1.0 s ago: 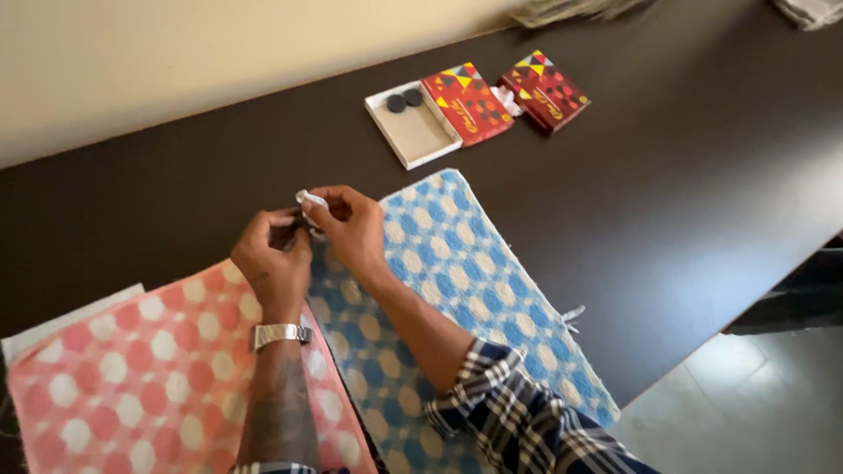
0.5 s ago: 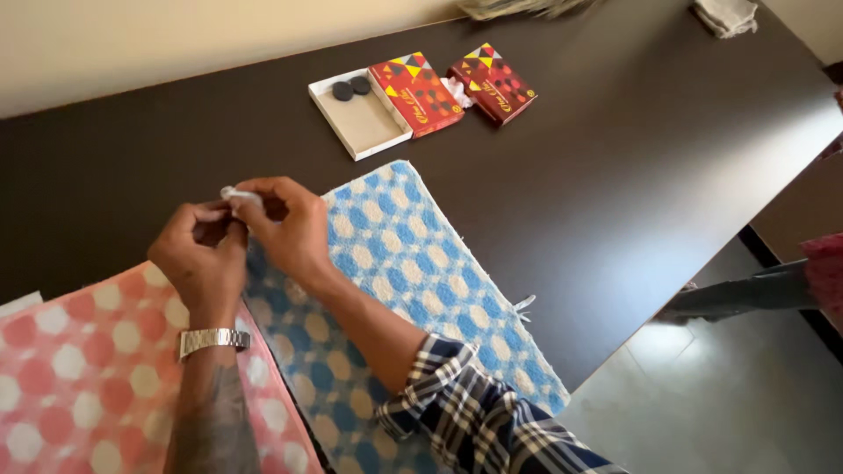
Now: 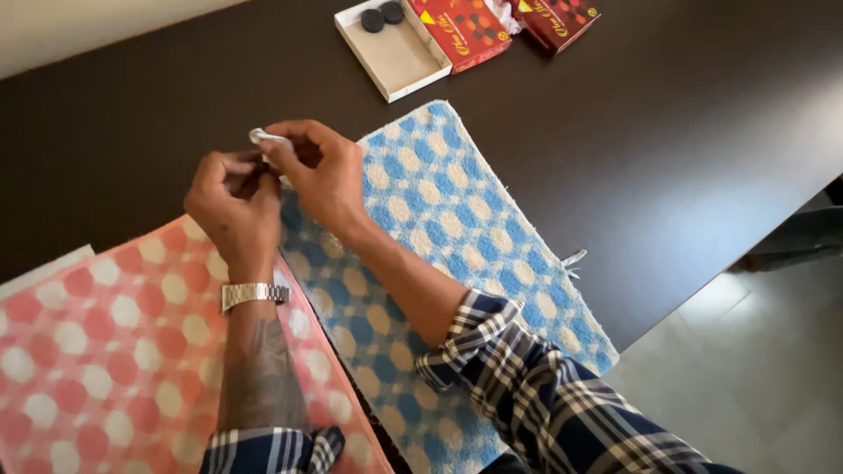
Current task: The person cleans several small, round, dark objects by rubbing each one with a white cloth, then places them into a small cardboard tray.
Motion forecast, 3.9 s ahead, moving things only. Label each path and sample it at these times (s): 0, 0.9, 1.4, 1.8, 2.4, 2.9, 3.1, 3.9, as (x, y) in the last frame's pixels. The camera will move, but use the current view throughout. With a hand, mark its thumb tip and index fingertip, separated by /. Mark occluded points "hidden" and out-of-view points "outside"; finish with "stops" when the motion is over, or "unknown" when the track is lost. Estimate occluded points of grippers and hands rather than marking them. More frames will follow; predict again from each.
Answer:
small white cloth: (269, 140) (259, 139) (262, 134) (257, 138) (247, 142) (274, 144) (286, 141) (289, 143)
right hand: (265, 145)/(268, 132) (260, 145)/(262, 130) (262, 142)/(265, 127) (264, 150)/(265, 130) (258, 144)/(261, 127) (285, 147)/(288, 135) (284, 143)/(288, 133) (296, 140)/(288, 132)

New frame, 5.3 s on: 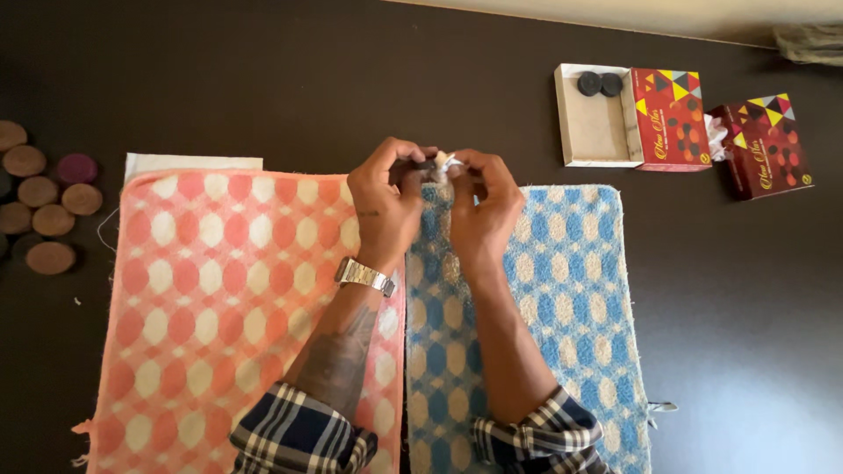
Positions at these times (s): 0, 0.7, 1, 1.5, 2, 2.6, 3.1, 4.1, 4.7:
small white cloth: (444, 165) (447, 164) (446, 164) (448, 167) (456, 159) (450, 154) (463, 141) (462, 146) (453, 154)
black carrom coin: (425, 165) (424, 155) (424, 155) (427, 156) (434, 150) (437, 158) (447, 149) (443, 139) (436, 153)
left hand: (411, 168)/(419, 158) (428, 163)/(429, 143) (425, 163)/(431, 147) (418, 165)/(434, 150) (433, 160)/(435, 141) (440, 163)/(443, 131) (445, 159)/(447, 129) (447, 155)/(447, 125) (440, 164)/(439, 136)
right hand: (457, 168)/(455, 158) (453, 163)/(450, 150) (457, 165)/(452, 152) (463, 165)/(457, 155) (462, 160)/(460, 149) (457, 155)/(459, 146) (462, 144)/(459, 142) (462, 152)/(464, 140) (459, 159)/(461, 149)

